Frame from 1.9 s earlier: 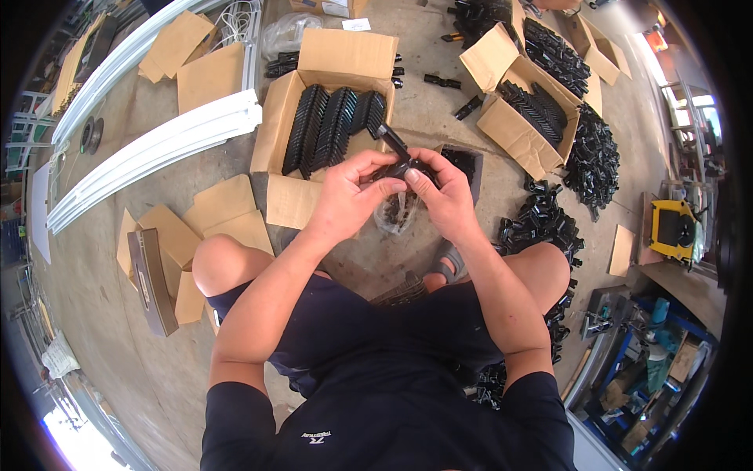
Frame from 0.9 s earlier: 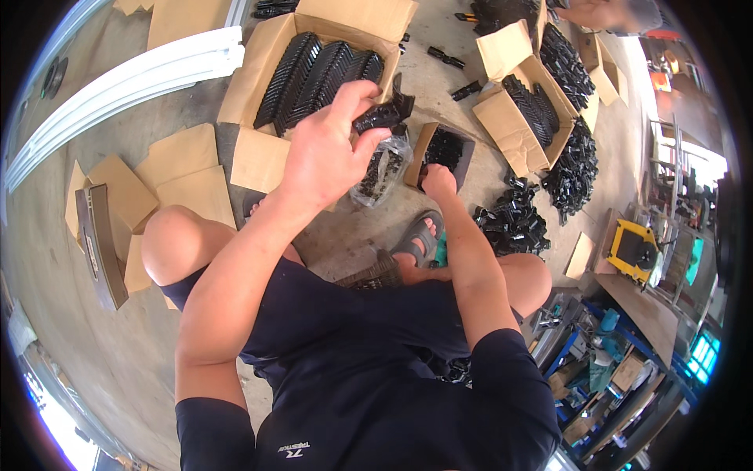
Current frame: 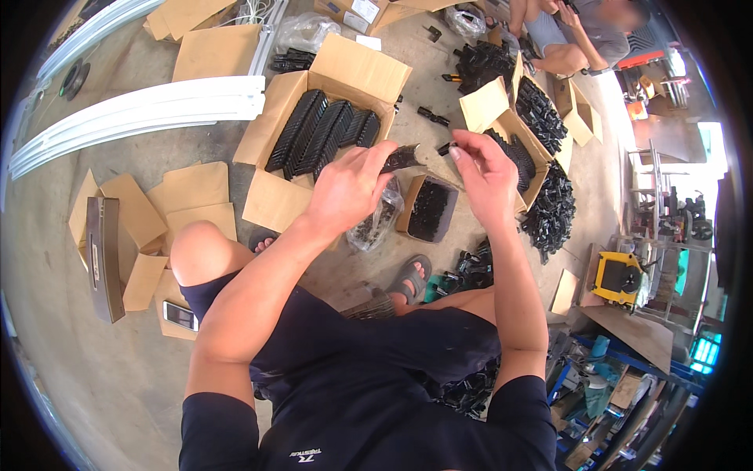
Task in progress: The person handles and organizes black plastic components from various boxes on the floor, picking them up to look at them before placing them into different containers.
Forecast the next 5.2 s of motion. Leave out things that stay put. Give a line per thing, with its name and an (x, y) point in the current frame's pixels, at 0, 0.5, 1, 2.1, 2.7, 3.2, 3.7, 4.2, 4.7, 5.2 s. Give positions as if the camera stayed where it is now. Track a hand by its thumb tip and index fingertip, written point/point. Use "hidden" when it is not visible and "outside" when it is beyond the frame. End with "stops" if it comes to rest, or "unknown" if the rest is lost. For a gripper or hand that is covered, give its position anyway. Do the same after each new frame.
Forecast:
black T-shaped pipe joint assembly: (402, 158) (402, 161) (394, 164) (361, 131) (333, 132) (368, 176) (400, 183) (402, 192) (405, 191) (399, 189)
left hand: (390, 177)/(392, 146) (388, 184)/(394, 140) (390, 179)/(395, 138) (356, 139)/(352, 128) (322, 142)/(320, 135) (357, 194)/(349, 180) (389, 204)/(378, 183) (394, 212)/(382, 192) (395, 216)/(387, 197) (390, 212)/(383, 193)
right hand: (455, 152)/(456, 144) (409, 174)/(409, 164) (413, 171)/(408, 155) (361, 230)/(364, 225) (376, 193)/(376, 189) (395, 197)/(388, 191) (415, 197)/(410, 191) (416, 203)/(411, 200) (417, 207)/(411, 200) (412, 210)/(408, 199)

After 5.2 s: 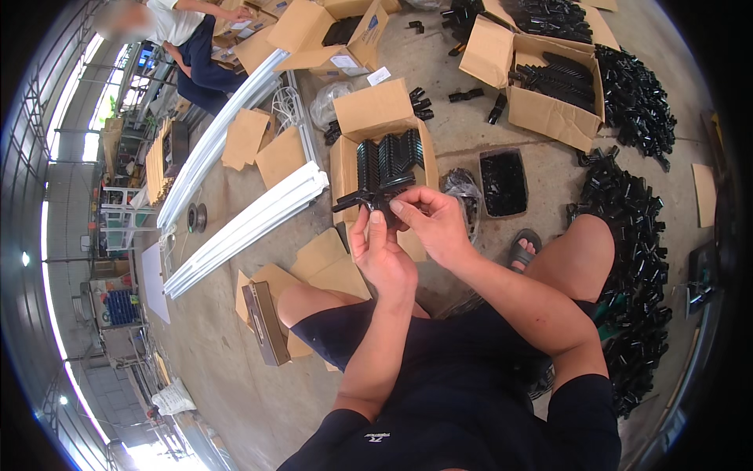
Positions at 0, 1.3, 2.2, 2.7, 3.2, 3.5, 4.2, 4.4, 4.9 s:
black T-shaped pipe joint assembly: (375, 198) (404, 187) (383, 166) (390, 170) (382, 197) (388, 218) (353, 175) (372, 173) (375, 175)
left hand: (374, 218)/(367, 206) (398, 205)/(392, 196) (384, 184)/(378, 176) (388, 185)/(382, 177) (354, 196)/(371, 186) (372, 220)/(386, 205) (346, 177)/(347, 159) (364, 176)/(366, 164) (365, 179)/(369, 168)
right hand: (396, 206)/(392, 199) (414, 191)/(412, 191) (398, 170)/(397, 170) (405, 171)/(404, 169) (402, 187)/(392, 147) (403, 223)/(400, 198) (434, 104)/(438, 110) (484, 111)/(494, 116) (495, 120)/(502, 112)

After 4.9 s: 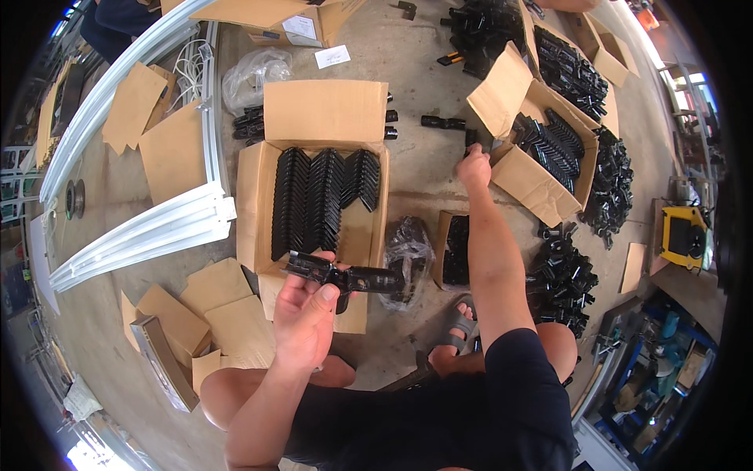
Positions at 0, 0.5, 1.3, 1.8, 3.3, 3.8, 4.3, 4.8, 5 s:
black T-shaped pipe joint assembly: (341, 278) (337, 284) (376, 410) (390, 392) (426, 348) (419, 343) (417, 343) (405, 331) (406, 330)
black pipe joint half-shell: (472, 142) (447, 153) (392, 424) (396, 403) (439, 356) (431, 348) (418, 341) (414, 328) (415, 326)
left hand: (329, 289)/(327, 255) (311, 284)/(323, 245) (372, 428)/(376, 396) (385, 400)/(402, 373) (415, 356)/(415, 318) (408, 355)/(412, 314) (410, 351)/(414, 315) (407, 341)/(415, 302) (405, 336)/(418, 301)
right hand: (463, 157)/(473, 149) (451, 164)/(445, 139) (395, 412)/(392, 403) (436, 402)/(430, 378) (419, 377)/(438, 344) (419, 368)/(430, 336) (407, 362)/(419, 314) (404, 343)/(420, 300) (408, 344)/(420, 299)

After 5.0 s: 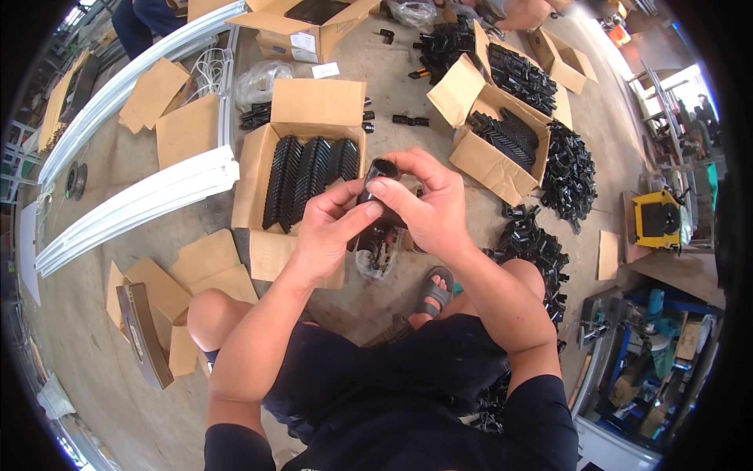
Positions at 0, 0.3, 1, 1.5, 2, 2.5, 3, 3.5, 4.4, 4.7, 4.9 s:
black T-shaped pipe joint assembly: (373, 195) (373, 203) (361, 212) (345, 216) (354, 204) (353, 201) (353, 199) (351, 196) (357, 202) (360, 207) (368, 203)
black pipe joint half-shell: (378, 180) (371, 185) (355, 195) (337, 200) (358, 199) (357, 196) (356, 192) (352, 190) (363, 190) (366, 194) (371, 191)
left hand: (373, 206)/(382, 183) (364, 206)/(376, 184) (353, 195)/(371, 184) (336, 200)/(350, 191) (354, 217)/(348, 188) (349, 219)/(339, 193) (349, 219)/(342, 190) (351, 212)/(337, 195) (355, 215)/(349, 193) (359, 217)/(355, 198) (361, 215)/(356, 198)
right hand: (373, 188)/(381, 164) (373, 193)/(380, 168) (428, 138)/(429, 152) (417, 217)/(420, 216) (429, 181)/(430, 181) (398, 193)/(389, 177) (363, 212)/(356, 200) (373, 199)/(368, 176) stops

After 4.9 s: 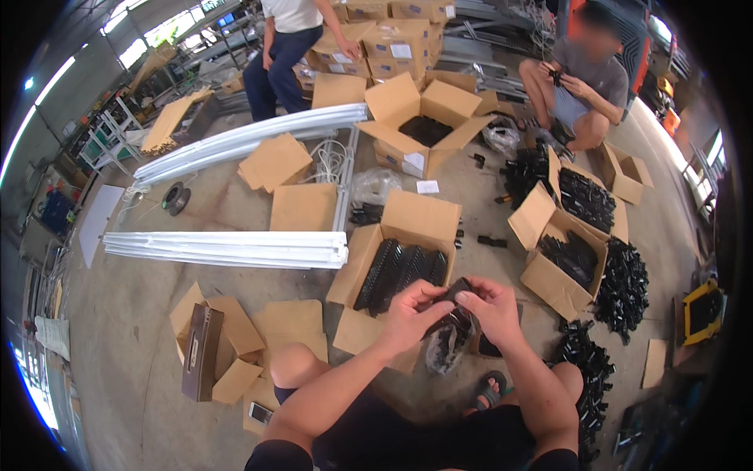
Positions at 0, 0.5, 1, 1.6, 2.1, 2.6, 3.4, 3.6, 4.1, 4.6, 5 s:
black T-shaped pipe joint assembly: (453, 299) (413, 284) (403, 286) (418, 285) (418, 280) (430, 289) (439, 282) stops
black pipe joint half-shell: (456, 291) (411, 272) (401, 272) (414, 274) (415, 269) (428, 276) (441, 271) (440, 271) (438, 274) stops
left hand: (446, 306)/(445, 294) (404, 271)/(406, 267) (391, 270)/(394, 264) (406, 274)/(408, 270) (407, 269)/(408, 265) (423, 278)/(423, 272) (434, 279)/(431, 271) (434, 279)/(431, 272) (433, 285)/(429, 276) stops
right hand: (459, 297)/(458, 284) (469, 315)/(468, 317) (438, 348)/(440, 343) (436, 351)/(439, 349) (457, 306)/(452, 301) (467, 282)/(465, 273) (452, 280)/(448, 278) (450, 282)/(447, 281) (448, 287)/(447, 287) stops

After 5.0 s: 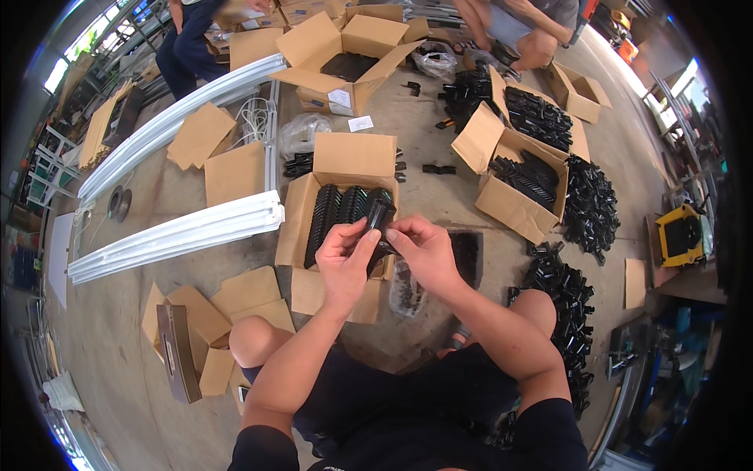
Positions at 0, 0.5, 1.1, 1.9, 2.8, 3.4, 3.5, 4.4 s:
black T-shaped pipe joint assembly: (378, 230) (380, 229) (380, 230) (384, 229) (387, 220) (408, 235) (411, 241) (393, 247)
black pipe joint half-shell: (376, 218) (378, 217) (379, 218) (382, 218) (378, 220) (389, 241) (393, 248) (386, 237)
left hand: (371, 233)/(367, 225) (372, 232)/(369, 223) (370, 230)/(367, 222) (375, 232)/(371, 222) (354, 207)/(381, 201) (394, 256)/(403, 219) (402, 259)/(409, 223) (394, 243)/(395, 225)
right hand: (390, 232)/(389, 231) (392, 232)/(391, 230) (393, 230)/(391, 229) (395, 232)/(398, 229) (412, 220)/(404, 214) (436, 215)/(422, 225) (428, 223)/(416, 232) (407, 259)/(401, 234)

